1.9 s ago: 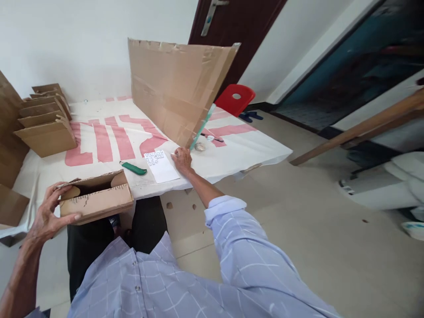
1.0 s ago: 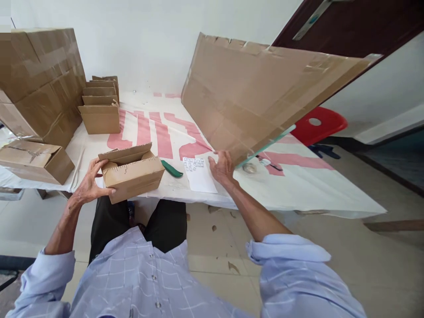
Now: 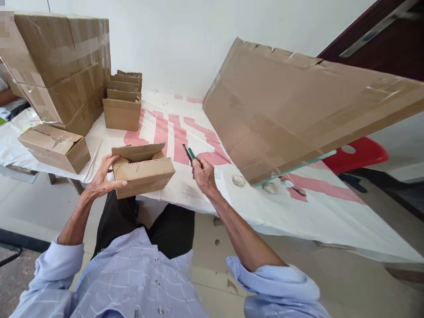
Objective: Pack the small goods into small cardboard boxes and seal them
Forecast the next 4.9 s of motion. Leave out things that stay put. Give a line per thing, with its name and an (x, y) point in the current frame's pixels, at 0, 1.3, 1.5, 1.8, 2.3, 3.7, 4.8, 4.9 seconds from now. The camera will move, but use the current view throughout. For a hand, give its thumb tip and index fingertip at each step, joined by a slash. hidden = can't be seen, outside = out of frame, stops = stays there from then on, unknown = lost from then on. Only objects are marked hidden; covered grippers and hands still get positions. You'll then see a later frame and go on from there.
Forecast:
small open cardboard box with red packets: (142, 171) (143, 175) (143, 175) (141, 172) (142, 173) (150, 177) stops
green utility knife: hidden (177, 164) (174, 169) (171, 172) (172, 170) (172, 158) stops
left hand: (127, 183)/(121, 157) (126, 184)/(129, 183) (125, 185)/(128, 185) (130, 188)/(127, 171) (130, 189)/(125, 163) (134, 192)/(130, 167) (136, 187)/(131, 166) (136, 187)/(131, 166)

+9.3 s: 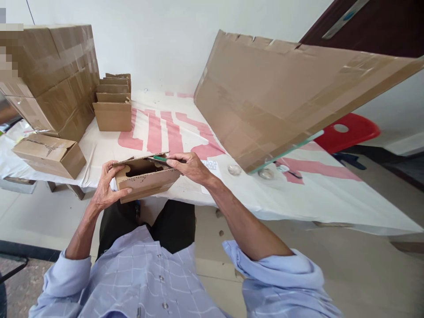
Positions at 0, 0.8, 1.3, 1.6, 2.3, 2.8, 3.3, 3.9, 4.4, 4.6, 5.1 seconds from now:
green utility knife: (165, 159) (168, 169) (162, 175) (161, 178) (153, 178) (158, 179) (152, 179) (161, 175) (163, 170) (161, 174) (164, 173)
left hand: (132, 190)/(127, 169) (132, 194)/(127, 170) (132, 196)/(128, 171) (131, 196)/(128, 171) (131, 195)/(127, 171) (131, 197)/(128, 173) (132, 197)/(129, 172) (135, 197)/(130, 171) (135, 198)/(130, 171) (135, 199)/(130, 171) (132, 196)/(128, 172)
right hand: (164, 161)/(162, 165) (167, 171)/(163, 171) (161, 178)/(158, 177) (160, 180)/(157, 181) (154, 178)/(151, 182) (157, 181)/(154, 184) (151, 182)/(148, 185) (161, 177)/(157, 178) (163, 173)/(159, 175) (162, 176)/(158, 176) (164, 177)/(160, 174)

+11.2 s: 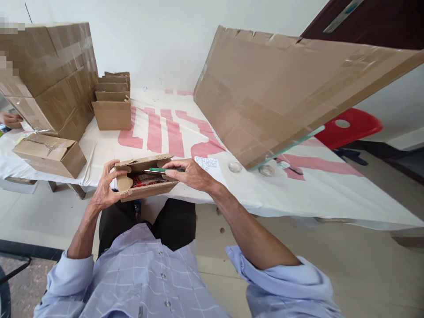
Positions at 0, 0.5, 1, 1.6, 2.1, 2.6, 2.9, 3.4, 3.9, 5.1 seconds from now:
green utility knife: (164, 170) (163, 170) (164, 171) (165, 171) (165, 170) (166, 171) (167, 170) (166, 169) (164, 162) (173, 165)
left hand: (133, 192)/(129, 174) (133, 192)/(129, 174) (132, 192)/(129, 174) (131, 193)/(128, 175) (131, 194)/(128, 175) (131, 194)/(127, 176) (132, 195)/(126, 176) (133, 194)/(127, 176) (133, 193)/(128, 175) (134, 192)/(125, 164)
right hand: (165, 173)/(161, 173) (165, 172)/(161, 173) (165, 172)/(161, 173) (165, 173)/(161, 173) (165, 172)/(161, 173) (165, 172)/(161, 173) (166, 172)/(162, 172) (165, 171)/(163, 172) (164, 164)/(162, 166) (172, 167)/(169, 167)

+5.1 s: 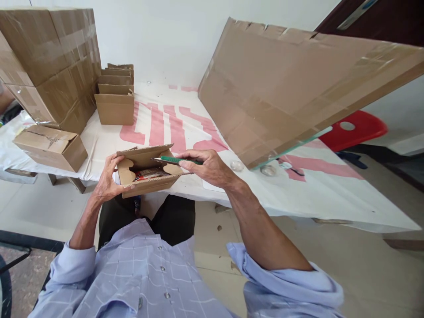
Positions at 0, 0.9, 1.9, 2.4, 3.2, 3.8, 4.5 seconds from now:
green utility knife: (176, 161) (156, 167) (181, 146) (180, 162) (185, 176) hidden hidden
right hand: (176, 163)/(172, 163) (157, 169)/(153, 171) (177, 148)/(177, 145) (173, 163)/(171, 158) (188, 147)/(184, 147) (160, 167)/(158, 176) (156, 163)/(146, 155)

